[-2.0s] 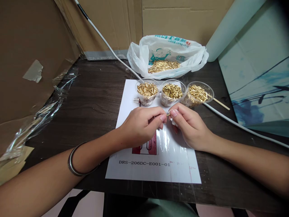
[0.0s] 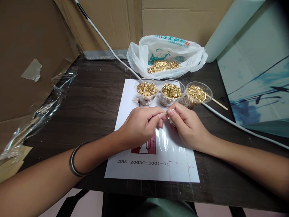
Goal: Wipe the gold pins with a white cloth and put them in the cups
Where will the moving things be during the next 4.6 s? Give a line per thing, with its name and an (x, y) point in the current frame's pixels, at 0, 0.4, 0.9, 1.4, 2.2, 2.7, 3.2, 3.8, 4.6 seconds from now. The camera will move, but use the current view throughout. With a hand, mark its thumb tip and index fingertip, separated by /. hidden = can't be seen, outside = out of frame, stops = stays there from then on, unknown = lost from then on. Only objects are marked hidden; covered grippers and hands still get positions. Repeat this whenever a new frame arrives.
crumpled white cloth: (171, 121) (171, 121) (171, 121) (173, 119) (172, 121) (171, 121) hidden hidden (215, 85)
left hand: (161, 117)/(163, 127) (159, 117)/(163, 127) (161, 116)/(163, 126) (163, 116)/(163, 123) (164, 118)/(161, 126) (163, 116)/(163, 122) (162, 118)/(163, 124) (165, 116)/(164, 118) (167, 115)/(167, 117)
right hand: (169, 112)/(171, 121) (168, 113)/(171, 121) (168, 113)/(170, 121) (172, 112)/(171, 119) (171, 113)/(170, 121) (168, 114)/(170, 121) (168, 114)/(168, 120) (177, 107)/(182, 119) (194, 92)/(194, 90)

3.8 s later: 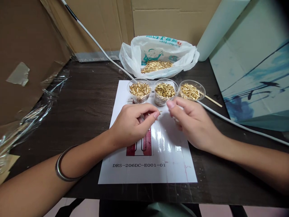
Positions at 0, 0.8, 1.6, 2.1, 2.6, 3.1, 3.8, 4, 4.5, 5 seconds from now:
crumpled white cloth: hidden (207, 83) (204, 87) (216, 80) (180, 117) (179, 115) (180, 114) (180, 114) (179, 115) (177, 116)
small gold pin sleeve: hidden hidden hidden (191, 85) (162, 113) (163, 112) (163, 112) (162, 112) (162, 112) (162, 115)
left hand: (158, 116)/(159, 118) (160, 115)/(161, 116) (159, 113)/(160, 116) (159, 114)/(160, 118) (158, 113)/(159, 117) (158, 113)/(159, 118) (160, 114)/(163, 120) (160, 114)/(164, 119) (159, 113)/(162, 119) (158, 117)/(161, 124)
right hand: (170, 106)/(176, 118) (187, 90)/(187, 88) (189, 92)/(189, 89) (198, 86)/(198, 84) (165, 117)/(165, 114) (165, 113)/(166, 114) (166, 112)/(165, 112) (166, 112)/(165, 112) (165, 113)/(166, 115) (165, 116)/(166, 119)

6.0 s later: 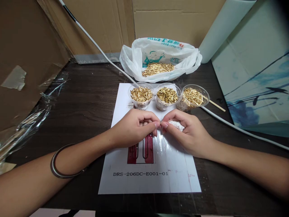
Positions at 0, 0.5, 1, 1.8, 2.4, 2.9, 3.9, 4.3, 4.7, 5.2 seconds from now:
crumpled white cloth: (177, 125) (177, 125) (175, 124) (171, 130) (174, 125) (175, 123) stops
thin gold pin: (160, 124) (160, 122) (162, 124) (163, 124) (166, 121) (163, 121) (163, 121) (164, 118) stops
left hand: (160, 125)/(162, 131) (157, 123)/(159, 127) (161, 125)/(160, 130) (163, 127)/(163, 131) (165, 125)/(155, 135) (162, 122)/(159, 132) (163, 122)/(166, 123) (161, 118)/(161, 121) (162, 119)/(163, 125) (163, 119)/(164, 124)
right hand: (164, 126)/(163, 127) (165, 129)/(163, 116) (168, 125)/(162, 124) (170, 126)/(173, 137) (170, 123)/(176, 133) (170, 121)/(175, 131) (170, 121)/(172, 130) (171, 118)/(176, 130) (171, 119)/(176, 131) (171, 119)/(172, 130)

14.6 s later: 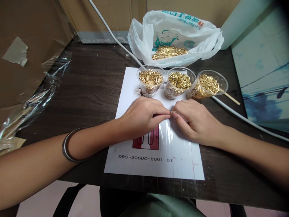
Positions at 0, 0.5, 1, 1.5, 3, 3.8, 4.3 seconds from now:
crumpled white cloth: (175, 114) hidden hidden hidden hidden (182, 116) (179, 116)
right hand: (174, 117)/(179, 121) (173, 116)/(180, 121) (173, 116)/(178, 121) (173, 116)/(179, 121) (172, 116)/(177, 121) (179, 111)/(184, 119) (177, 112)/(180, 120)

